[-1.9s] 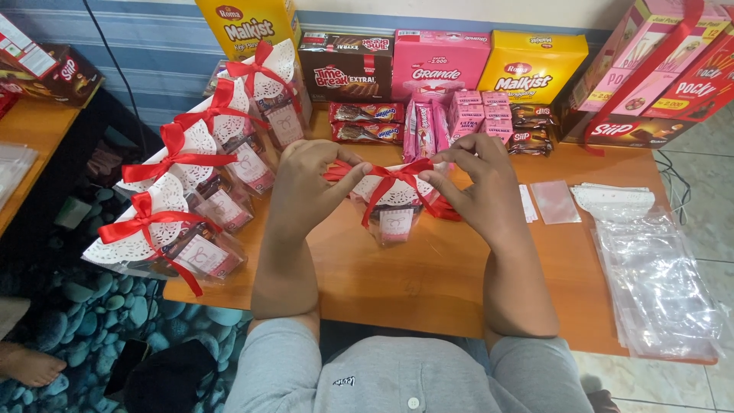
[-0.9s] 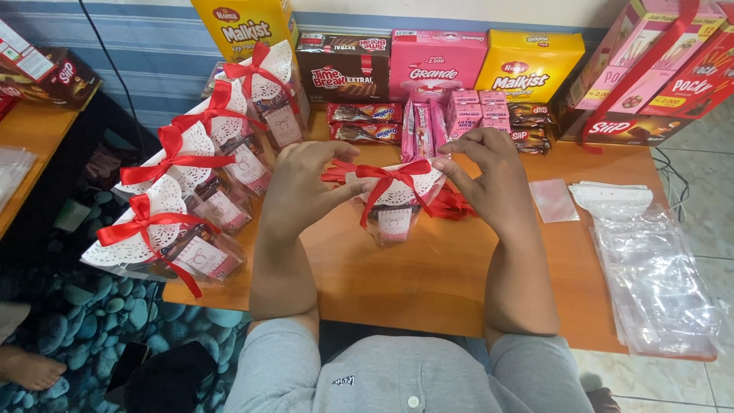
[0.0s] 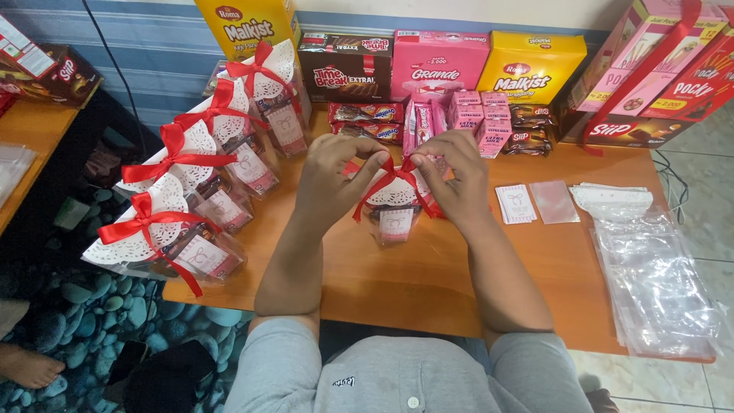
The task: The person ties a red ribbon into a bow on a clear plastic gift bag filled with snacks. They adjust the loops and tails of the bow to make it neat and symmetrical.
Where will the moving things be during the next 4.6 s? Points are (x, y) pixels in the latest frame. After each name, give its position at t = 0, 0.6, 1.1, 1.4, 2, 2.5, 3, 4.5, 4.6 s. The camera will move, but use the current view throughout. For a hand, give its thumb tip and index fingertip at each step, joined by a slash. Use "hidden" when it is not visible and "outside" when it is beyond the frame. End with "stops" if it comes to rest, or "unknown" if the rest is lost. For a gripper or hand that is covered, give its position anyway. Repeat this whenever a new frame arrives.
left hand: (385, 158)/(383, 153) (371, 186)/(366, 158) (370, 177)/(371, 171) (370, 175)/(371, 170) (396, 187)/(395, 173) (389, 190)/(378, 181) (375, 209)/(369, 195) (392, 168)/(391, 175) (390, 172)/(394, 173)
right hand: (413, 154)/(416, 154) (430, 184)/(441, 185) (431, 180)/(434, 184) (473, 174)/(481, 172) (419, 187)/(425, 181) (403, 194)/(407, 188) (427, 196)/(425, 189) (421, 155)/(417, 168) (419, 161)/(417, 164)

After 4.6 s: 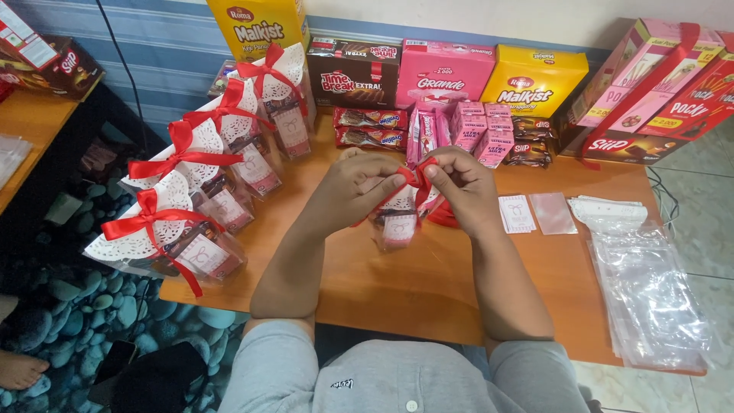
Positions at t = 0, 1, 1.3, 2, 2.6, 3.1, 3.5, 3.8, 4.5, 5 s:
left hand: (403, 178)/(406, 179) (408, 183)/(407, 171) (393, 179)/(408, 160) (393, 178)/(414, 166) (399, 179)/(404, 167) (390, 184)/(416, 174) (402, 178)/(404, 172) (404, 178)/(406, 173) (403, 184)/(408, 181) (400, 181)/(404, 185)
right hand: (429, 168)/(427, 171) (432, 166)/(429, 160) (425, 174)/(423, 159) (418, 184)/(414, 179) (415, 183)/(441, 156) (409, 183)/(418, 157) (411, 180)/(420, 173) (413, 185)/(415, 184) (408, 181)/(416, 176) (415, 170)/(405, 149)

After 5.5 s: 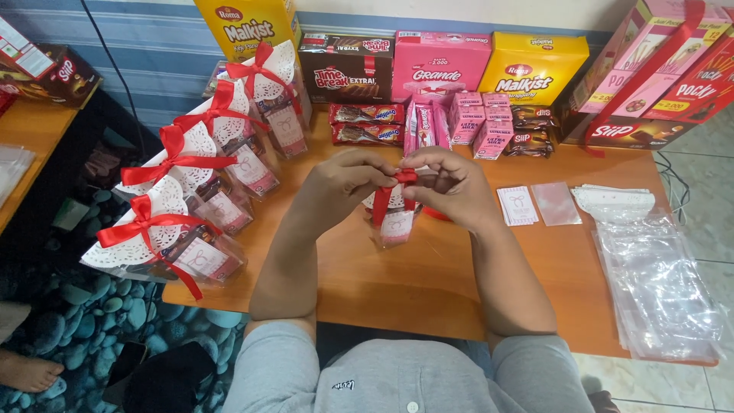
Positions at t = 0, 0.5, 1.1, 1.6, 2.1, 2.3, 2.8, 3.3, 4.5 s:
left hand: (384, 179)/(388, 184) (374, 186)/(375, 189) (364, 198)/(361, 195) (374, 204)/(372, 205) (375, 201)/(375, 206) (368, 194)/(367, 199) (363, 180)/(368, 190) (356, 183)/(369, 190) (395, 201)/(405, 188)
right hand: (410, 186)/(410, 164) (425, 173)/(432, 157) (433, 164)/(432, 154) (393, 186)/(391, 178) (406, 177)/(408, 175) (410, 187)/(413, 183) (400, 186)/(397, 182) (428, 214)/(413, 202) (429, 176)/(434, 148)

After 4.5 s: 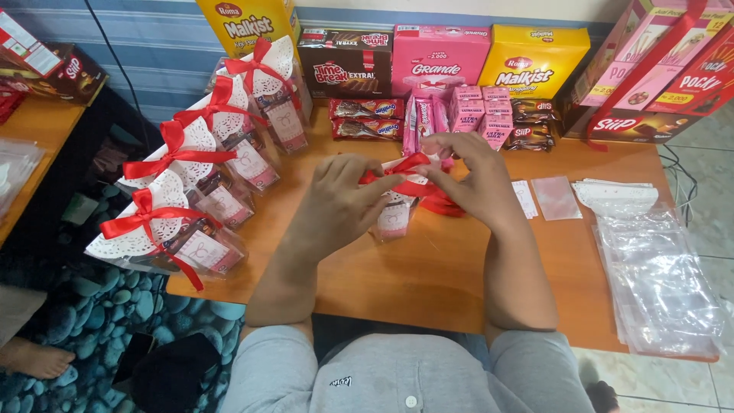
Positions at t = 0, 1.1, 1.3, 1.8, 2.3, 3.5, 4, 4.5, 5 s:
red satin ribbon: (399, 176) (385, 178) stops
left hand: (386, 195)/(395, 181) (371, 207)/(375, 193) (373, 206)/(381, 190) (366, 206)/(372, 191) (369, 205)/(351, 195) (356, 182)/(348, 187) (368, 186)/(352, 184) (352, 181)/(353, 175) (364, 161)/(357, 161)
right hand: (419, 170)/(423, 141) (410, 173)/(411, 144) (419, 180)/(422, 159) (431, 180)/(434, 167) (424, 173)/(425, 152) (423, 163)/(437, 145) (422, 181)/(433, 169) (426, 194)/(400, 180) (425, 198)/(395, 179)

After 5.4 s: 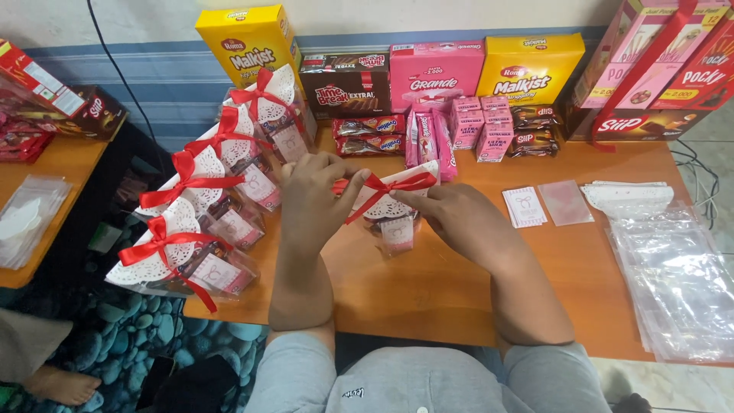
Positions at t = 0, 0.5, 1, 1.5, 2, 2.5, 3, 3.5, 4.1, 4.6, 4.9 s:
left hand: (364, 173)/(356, 179) (368, 190)/(360, 178) (371, 180)/(365, 177) (378, 174)/(368, 175) (381, 174)/(370, 182) (378, 174)/(371, 190) (389, 204)/(377, 192) (377, 191)/(377, 188) (390, 195)/(385, 183) (369, 217)/(352, 222) (377, 220)/(362, 223)
right hand: (428, 210)/(395, 195) (429, 208)/(392, 192) (403, 201)/(395, 183) (392, 188)/(390, 183) (393, 187)/(393, 186) (397, 186)/(396, 190) (398, 186)/(395, 188) (392, 189)/(389, 181) (423, 187)/(414, 161) (394, 196)/(394, 182) (390, 186)/(387, 182)

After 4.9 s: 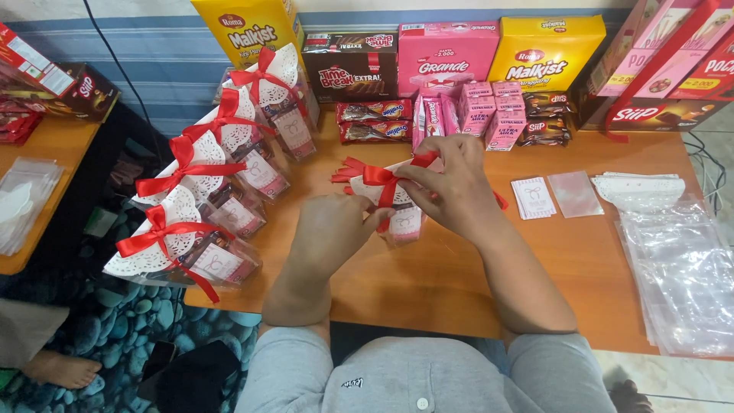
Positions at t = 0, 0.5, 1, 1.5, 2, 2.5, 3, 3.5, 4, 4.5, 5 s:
left hand: (385, 212)/(369, 214) (383, 222)/(369, 226) (377, 191)/(351, 207) (369, 176)/(368, 170) (363, 177)/(361, 166) (301, 201)/(302, 152) (368, 243)/(337, 189) (386, 218)/(381, 214) (379, 237)/(346, 215) (392, 226)/(380, 226) (390, 219)/(387, 208)
right hand: (401, 177)/(398, 173) (405, 176)/(402, 171) (428, 157)/(431, 140) (424, 159)/(428, 147) (434, 147)/(436, 131) (517, 129)/(505, 123) (418, 200)/(420, 200) (403, 223)/(401, 207) (464, 208)/(479, 176) (428, 204)/(436, 185) (421, 212)/(426, 195)

